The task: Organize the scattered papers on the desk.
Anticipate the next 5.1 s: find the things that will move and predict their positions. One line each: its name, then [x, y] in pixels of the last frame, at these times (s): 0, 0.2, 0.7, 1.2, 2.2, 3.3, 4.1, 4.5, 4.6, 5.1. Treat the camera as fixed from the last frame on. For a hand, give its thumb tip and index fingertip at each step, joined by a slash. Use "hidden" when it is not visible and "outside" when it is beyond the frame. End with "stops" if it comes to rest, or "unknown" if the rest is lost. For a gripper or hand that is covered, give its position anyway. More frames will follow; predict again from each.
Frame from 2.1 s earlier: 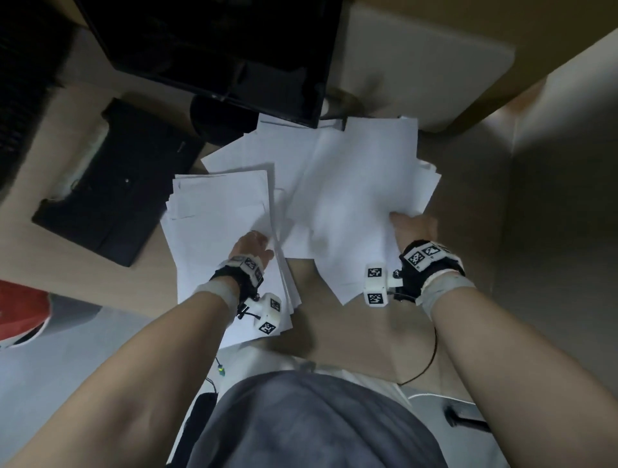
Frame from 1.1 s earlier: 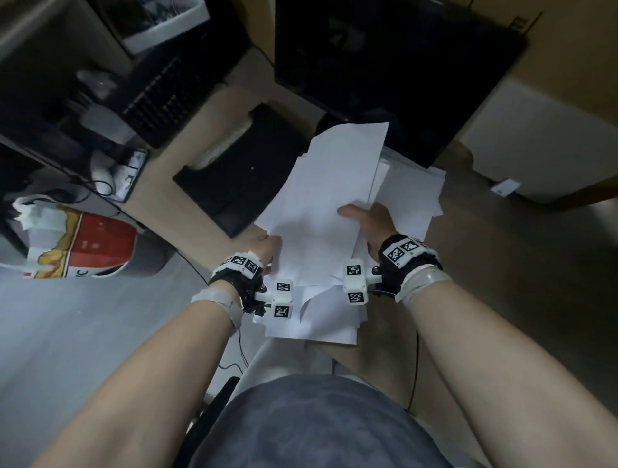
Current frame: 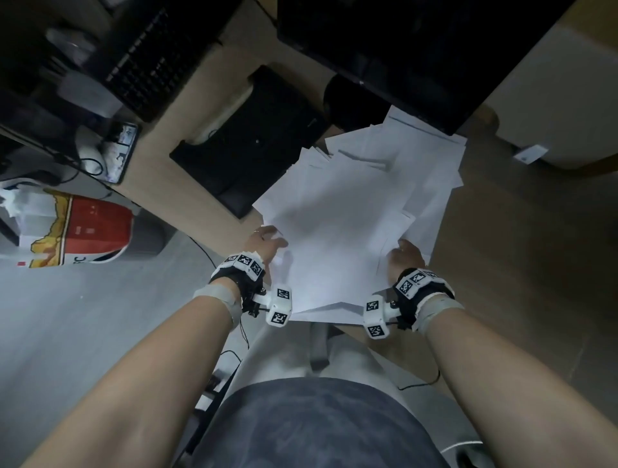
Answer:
bunch of loose white sheets: [417, 174] [417, 174] [417, 174] [417, 174] [417, 174] [417, 174] [407, 149] [401, 142] stops
left hand: [284, 245]/[276, 230] [285, 220]/[275, 224] [280, 231]/[277, 228] [283, 243]/[279, 239] [261, 216]/[261, 218] [317, 237]/[283, 224] [320, 210]/[303, 187] stops
right hand: [400, 251]/[399, 244] [393, 243]/[387, 246] [387, 217]/[403, 225] [388, 247]/[392, 252] [383, 207]/[393, 197] [418, 240]/[438, 249] [409, 168]/[431, 190] [412, 167]/[450, 174] [407, 169]/[441, 172] [411, 167]/[426, 174]

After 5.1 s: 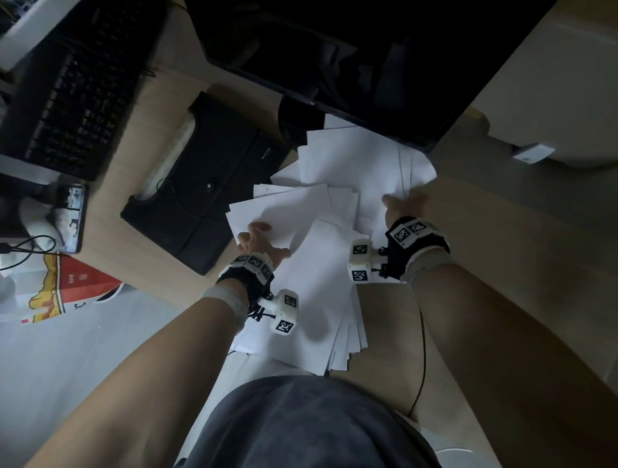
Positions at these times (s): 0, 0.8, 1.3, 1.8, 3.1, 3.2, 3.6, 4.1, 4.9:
stack of white papers: [299, 273] [299, 273] [279, 283] [312, 266] [309, 263] [310, 263] [310, 261] [309, 261] [327, 237]
bunch of loose white sheets: [365, 179] [463, 229] [350, 250] hidden hidden hidden hidden hidden hidden
left hand: [289, 254]/[266, 231] [358, 289]/[330, 234] [280, 295]/[276, 286] [256, 285]/[250, 285] [268, 278]/[261, 283] [271, 279]/[263, 280] [273, 283]/[262, 282] [282, 280]/[261, 280] [283, 276]/[272, 260]
right hand: [384, 193]/[405, 196] [527, 297]/[541, 303] [394, 263]/[414, 254] [346, 301]/[361, 308] [321, 272]/[359, 270] [319, 272]/[370, 266] [316, 272]/[371, 271] [318, 279]/[343, 280] [360, 288]/[360, 286]

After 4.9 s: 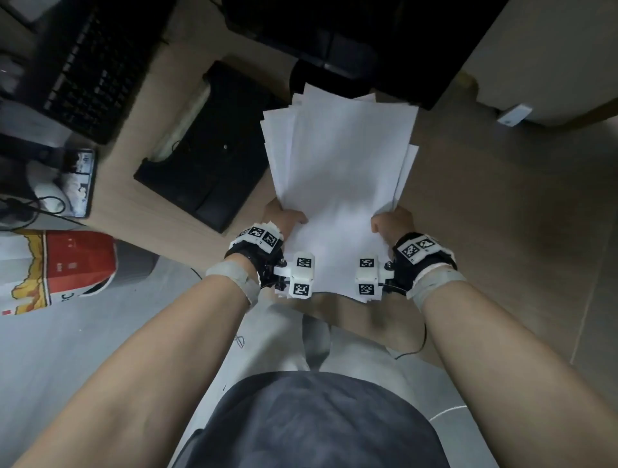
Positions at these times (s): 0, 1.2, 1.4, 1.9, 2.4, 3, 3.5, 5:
stack of white papers: [340, 195] [461, 137] [450, 156] [447, 144] [454, 149] [447, 149] [442, 133] [453, 136]
left hand: [307, 221]/[294, 210] [411, 146]/[388, 145] [404, 156]/[379, 114] [431, 99]/[354, 79] [460, 52]/[385, 51] [458, 48]/[389, 52] [464, 22]/[389, 74] [425, 105]/[406, 98]
right hand: [378, 230]/[380, 224] [492, 169]/[498, 167] [486, 177]/[497, 163] [474, 166]/[482, 160] [470, 170]/[477, 157] [464, 176]/[471, 161] [473, 154]/[479, 145] [494, 128]/[493, 133]

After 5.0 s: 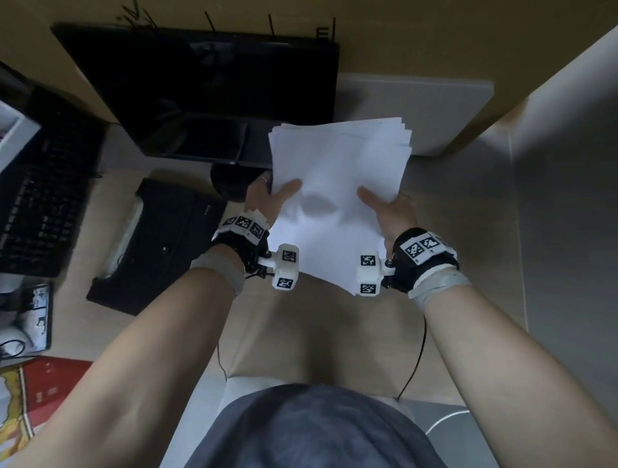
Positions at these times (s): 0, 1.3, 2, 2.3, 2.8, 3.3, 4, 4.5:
stack of white papers: [333, 201] [332, 284] [327, 263] [336, 220] [346, 233] [340, 212] [355, 220] [365, 217]
left hand: [301, 185]/[290, 180] [312, 287]/[294, 299] [294, 280]/[283, 273] [296, 256]/[290, 238] [301, 244]/[285, 232] [296, 206]/[289, 203] [312, 178]/[291, 184] [331, 163]/[305, 175]
right hand: [358, 189]/[365, 189] [375, 305]/[374, 312] [353, 280]/[360, 276] [371, 253]/[372, 247] [383, 249]/[386, 239] [376, 225]/[382, 214] [392, 192]/[405, 192] [423, 196]/[418, 200]

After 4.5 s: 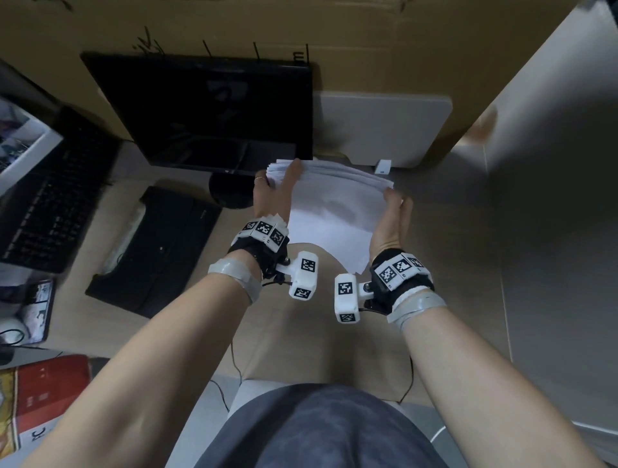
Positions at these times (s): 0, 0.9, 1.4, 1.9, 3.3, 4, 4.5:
stack of white papers: [333, 207] [328, 172] [324, 209] [323, 190] [332, 203] [328, 203] [322, 212]
left hand: [299, 156]/[282, 172] [284, 186]/[280, 176] [287, 223]/[279, 216] [297, 201]/[282, 190] [297, 204]/[288, 201] [294, 204]/[286, 203] [289, 222]/[285, 218]
right hand: [382, 187]/[381, 193] [366, 187]/[370, 169] [356, 225]/[358, 219] [349, 205]/[355, 200] [362, 217]/[363, 212] [358, 214]/[358, 208] [350, 221]/[355, 219]

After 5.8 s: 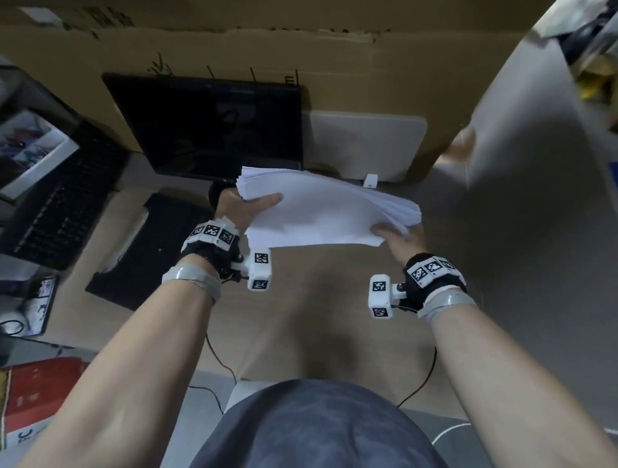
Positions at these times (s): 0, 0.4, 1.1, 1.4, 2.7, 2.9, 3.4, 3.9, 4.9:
stack of white papers: [323, 209] [327, 230] [332, 222] [329, 211] [320, 232] [319, 224] [317, 225] [300, 219] [280, 267]
left hand: [283, 195]/[270, 195] [284, 224]/[271, 220] [286, 220]/[273, 218] [284, 209]/[270, 206] [275, 230]/[269, 223] [269, 214]/[270, 206] [293, 199]/[296, 195] [271, 207]/[239, 212] [264, 274]/[256, 277]
right hand: [372, 230]/[382, 224] [376, 238]/[377, 231] [375, 225]/[378, 220] [378, 218]/[379, 209] [362, 252]/[364, 250] [359, 256]/[363, 255] [329, 226]/[345, 216] [312, 218]/[327, 227] [315, 279]/[309, 281]

